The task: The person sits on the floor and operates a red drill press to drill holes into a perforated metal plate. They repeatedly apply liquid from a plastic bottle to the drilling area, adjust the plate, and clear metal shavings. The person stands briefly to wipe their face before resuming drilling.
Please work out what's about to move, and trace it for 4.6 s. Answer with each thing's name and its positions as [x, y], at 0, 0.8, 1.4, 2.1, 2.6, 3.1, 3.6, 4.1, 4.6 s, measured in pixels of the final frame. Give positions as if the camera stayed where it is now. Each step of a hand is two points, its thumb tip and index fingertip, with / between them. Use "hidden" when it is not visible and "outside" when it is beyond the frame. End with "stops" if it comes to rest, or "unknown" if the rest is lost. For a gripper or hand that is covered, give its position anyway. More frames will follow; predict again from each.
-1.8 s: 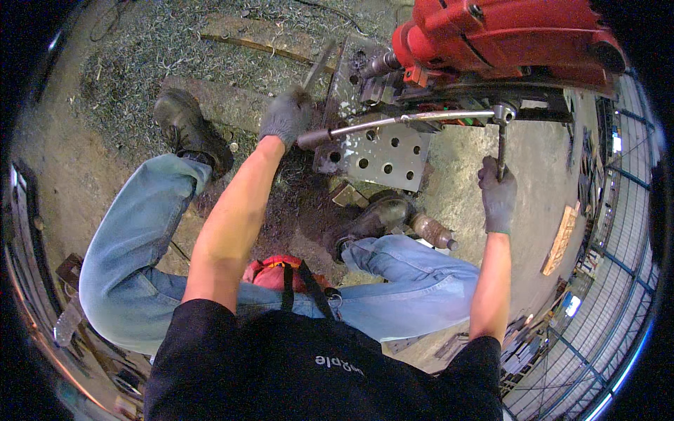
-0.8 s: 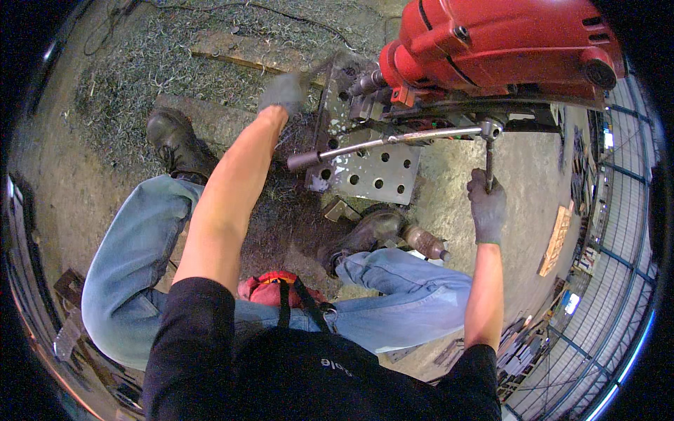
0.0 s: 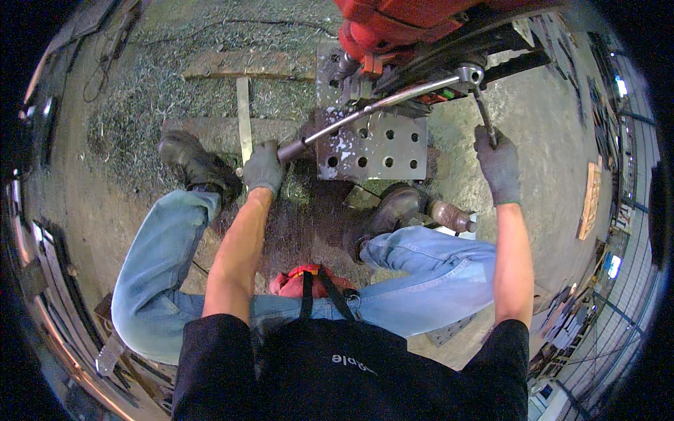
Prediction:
three-spoke drill feed handle: [471, 75] [461, 70] [459, 66] [453, 57] [451, 60] [460, 68] [468, 89] stops
left hand: [283, 156]/[274, 145] [280, 132]/[268, 121] [279, 141]/[270, 130] [282, 132]/[274, 132] [287, 137]/[288, 139] [302, 120]/[293, 107] [329, 97]/[322, 88] stops

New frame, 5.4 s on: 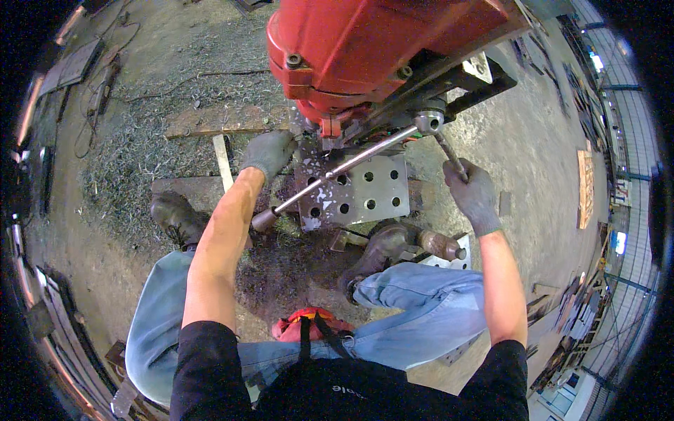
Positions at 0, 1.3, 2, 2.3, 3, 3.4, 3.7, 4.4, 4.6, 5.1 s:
flat metal strip: [224, 168] [224, 168] [223, 181] [215, 175] [277, 154] [306, 155] [306, 156] [300, 163] [305, 157] [301, 160]
three-spoke drill feed handle: [429, 121] [458, 111] [467, 94] [452, 95] [451, 95] [451, 93] [449, 93] [451, 90] [465, 92] [478, 90]
bent wire hook: [296, 137] [263, 150] [287, 207] stops
left hand: [293, 145]/[287, 142] [275, 154]/[272, 151] [247, 204]/[233, 203] [236, 189]/[235, 190] [302, 175]/[306, 184] [311, 175]/[318, 185] [310, 177]/[316, 193] [307, 186]/[311, 187] [314, 188]/[315, 190] [316, 191]/[320, 186]
right hand: [447, 168]/[451, 172] [453, 165]/[453, 168] [452, 158]/[450, 161] [448, 156]/[450, 164] [449, 153]/[451, 161] [447, 155]/[449, 159] [446, 156]/[447, 158] [446, 154]/[447, 157] [450, 157]/[450, 158] [457, 157]/[454, 157]

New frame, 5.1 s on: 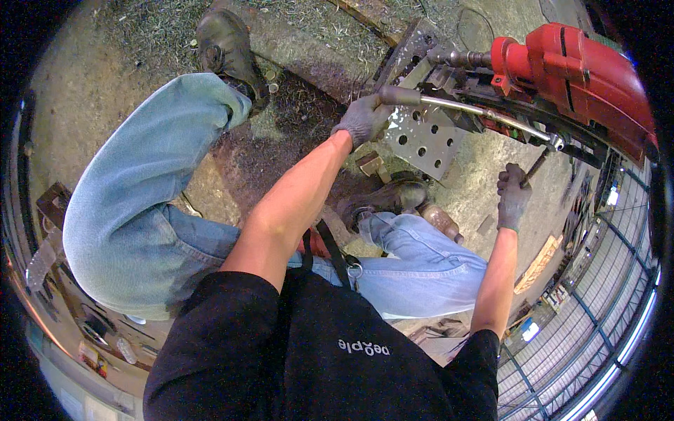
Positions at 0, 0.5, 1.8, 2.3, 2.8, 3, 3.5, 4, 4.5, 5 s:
flat metal strip: [414, 76] [413, 73] [433, 72] [380, 66] [409, 99] stops
three-spoke drill feed handle: [556, 142] [556, 140] [536, 124] [525, 104] [516, 97] [512, 94] [516, 86] [519, 96] [519, 93] [512, 108]
left hand: [390, 109]/[389, 107] [390, 107]/[390, 105] [387, 67]/[379, 77] [362, 86]/[345, 77] [497, 134]/[489, 131] [491, 123]/[485, 121] [468, 128]/[456, 118] [333, 57]/[357, 70] outside [376, 111]/[365, 64]
right hand: [511, 167]/[507, 166] [512, 166]/[507, 167] [505, 158]/[496, 164] [500, 155]/[497, 160] [500, 152]/[496, 156] [499, 150]/[496, 155] [497, 149]/[494, 150] [513, 174]/[512, 174] [525, 184]/[527, 183] [524, 192]/[528, 190]

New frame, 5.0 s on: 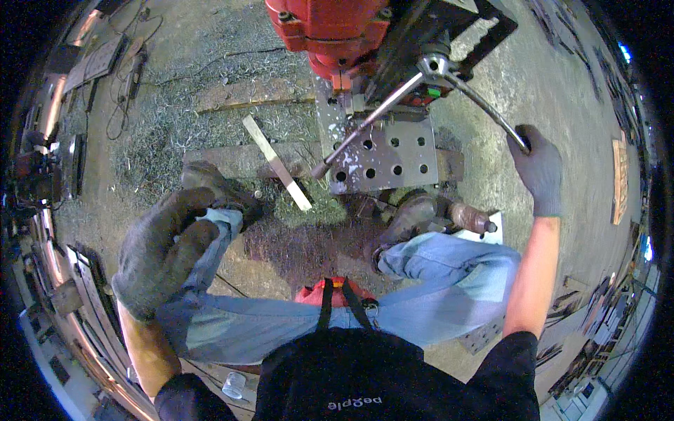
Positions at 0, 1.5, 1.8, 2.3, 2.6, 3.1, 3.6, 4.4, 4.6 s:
three-spoke drill feed handle: [433, 65] [426, 49] [412, 52] [412, 59] [424, 49] [447, 57] [438, 55] [403, 52] [404, 50]
left hand: [208, 231]/[203, 202] [223, 212]/[222, 188] [353, 215]/[353, 194] [272, 117]/[301, 130] [287, 111]/[307, 127] [291, 88]/[319, 90] [284, 86]/[331, 77] [258, 97]/[275, 94] [326, 127]/[327, 114]
right hand: [512, 137]/[520, 129] [522, 129]/[529, 119] [518, 130]/[526, 118] [518, 131]/[529, 118] [517, 129]/[528, 118] [523, 133]/[533, 123] [518, 131]/[529, 123] [506, 134]/[516, 124] [506, 131]/[516, 123]

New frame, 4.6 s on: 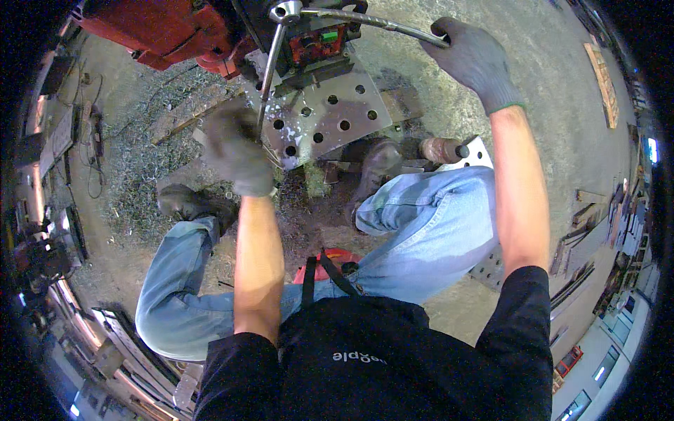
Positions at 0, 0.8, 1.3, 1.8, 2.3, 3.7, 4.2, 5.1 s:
red magnetic drill press: [242, 34] [242, 34] [242, 34] [242, 34] [260, 12] outside [319, 12] [318, 41]
three-spoke drill feed handle: [284, 13] [286, 9] [287, 14] [310, 1] outside outside outside [336, 28]
left hand: [232, 113]/[236, 101] [359, 91]/[333, 63] [367, 77]/[340, 60] [279, 125]/[271, 128] [285, 119]/[280, 121] [304, 111]/[304, 108] [319, 109]/[311, 107] outside
right hand: [425, 41]/[439, 30] [434, 32]/[440, 22] [428, 36]/[435, 23] [433, 32]/[439, 23] [459, 43]/[465, 39] [484, 65]/[496, 68] [482, 41]/[491, 41] unknown

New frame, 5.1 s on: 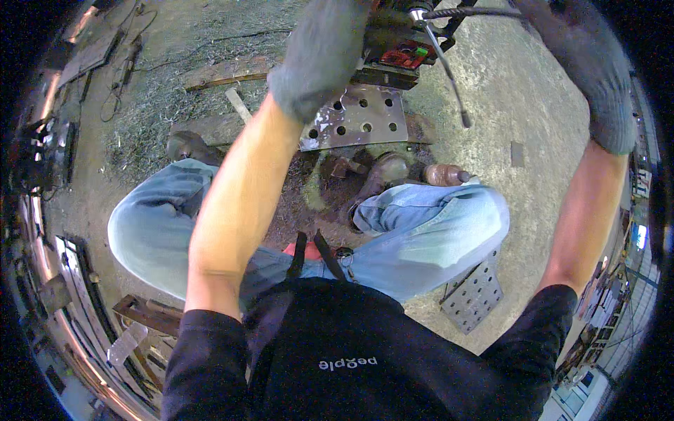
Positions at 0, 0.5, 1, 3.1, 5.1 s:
three-spoke drill feed handle: [420, 17] [419, 18] [410, 12] [453, 18] hidden
brown-stained plastic bottle: [447, 175] [447, 175] [447, 175] [447, 175] [500, 181]
left hand: outside outside outside [309, 47]/[301, 26] [102, 176]/[120, 173]
right hand: outside [502, 67]/[515, 60] [535, 76]/[550, 71] unknown

